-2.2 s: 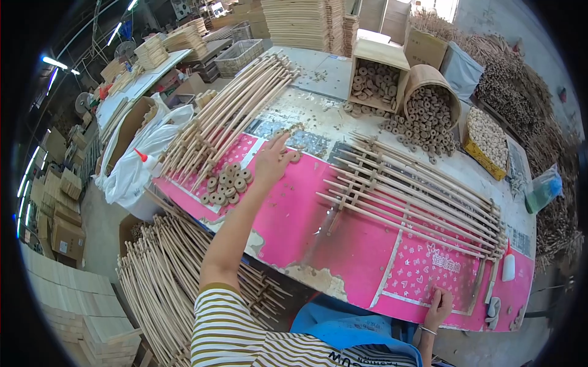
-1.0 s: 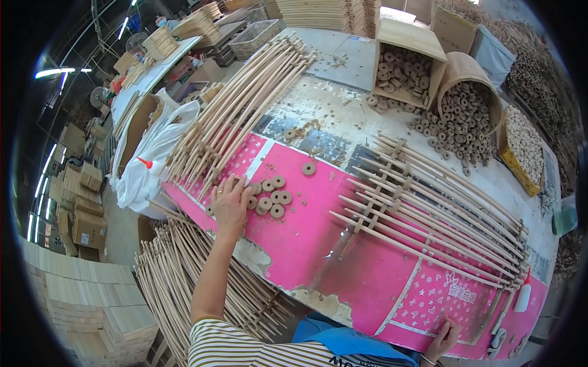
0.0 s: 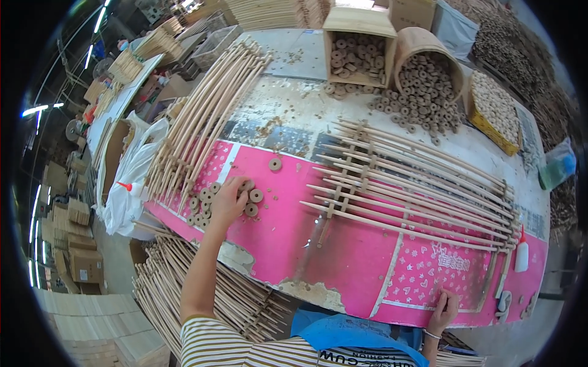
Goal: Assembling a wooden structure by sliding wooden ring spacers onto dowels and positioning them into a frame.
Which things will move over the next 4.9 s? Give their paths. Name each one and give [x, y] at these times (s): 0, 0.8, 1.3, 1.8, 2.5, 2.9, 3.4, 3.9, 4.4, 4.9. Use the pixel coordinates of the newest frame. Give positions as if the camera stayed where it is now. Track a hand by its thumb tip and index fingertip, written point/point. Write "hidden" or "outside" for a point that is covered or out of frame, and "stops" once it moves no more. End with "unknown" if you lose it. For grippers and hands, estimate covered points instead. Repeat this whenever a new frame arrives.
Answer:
left hand: [248, 189]/[247, 181] [393, 150]/[395, 132] [449, 181]/[456, 169] [446, 197]/[454, 189] [431, 216]/[443, 212] [428, 229]/[441, 226] [420, 249]/[434, 250] [414, 270]/[428, 274] [406, 288]/[420, 294] [380, 307]/[397, 309]
right hand: [445, 294]/[444, 292] [432, 270]/[433, 273] [433, 273]/[429, 277] [427, 279]/[423, 283] [420, 280]/[419, 285] [421, 279]/[420, 283] [422, 278]/[421, 284] [425, 281]/[422, 287] [423, 279]/[419, 284] [420, 283]/[421, 283]

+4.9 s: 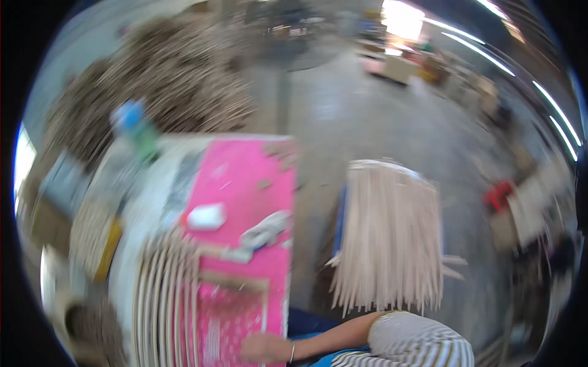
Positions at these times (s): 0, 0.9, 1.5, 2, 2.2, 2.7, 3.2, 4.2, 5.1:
left hand: outside/[286, 359] outside outside unknown
right hand: [248, 361]/[248, 357] [253, 332]/[251, 332] [255, 333]/[254, 332] [259, 334]/[257, 335] [264, 334]/[263, 334] [267, 332]/[265, 332] [266, 334]/[265, 335] [268, 335]/[265, 336] [254, 336]/[253, 337]

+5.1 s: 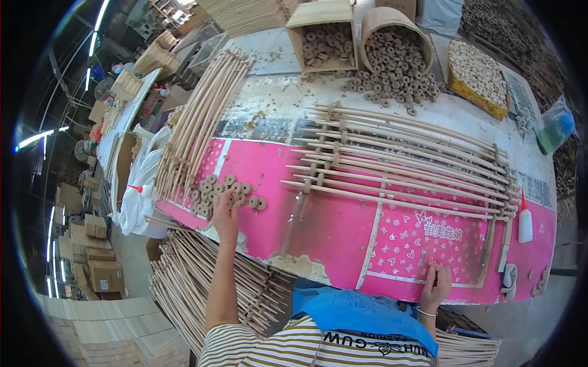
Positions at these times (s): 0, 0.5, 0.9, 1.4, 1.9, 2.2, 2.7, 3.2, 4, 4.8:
wooden dowel with ring spacers: [409, 120] [409, 120] [409, 120] [409, 120] [409, 120] [430, 127] [435, 133] [430, 125] [213, 110] [226, 112]
left hand: [238, 203]/[233, 191] [247, 202]/[233, 188] [227, 186]/[219, 173] [217, 180]/[216, 176] [322, 138]/[326, 121] [375, 125]/[383, 113] [387, 130]/[389, 121] [390, 121]/[388, 118] [212, 135]/[209, 134] [221, 135]/[217, 133]
right hand: [434, 267]/[432, 265] [435, 265]/[433, 263] [437, 264]/[435, 262] [438, 266]/[435, 265] [431, 269]/[430, 268] [426, 271]/[427, 269] [418, 272]/[421, 269] [419, 271]/[422, 268] [437, 270]/[435, 267] [435, 272]/[433, 272]

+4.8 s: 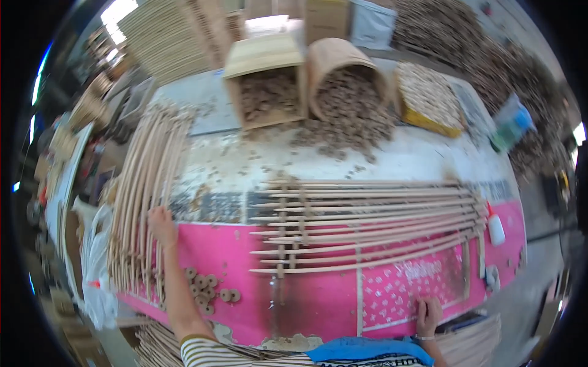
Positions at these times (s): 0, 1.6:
wooden dowel with ring spacers: [169, 188] [188, 177]
left hand: [167, 210]/[163, 207] [340, 192]/[344, 185]
right hand: [422, 301]/[420, 302] [409, 306]/[411, 303]

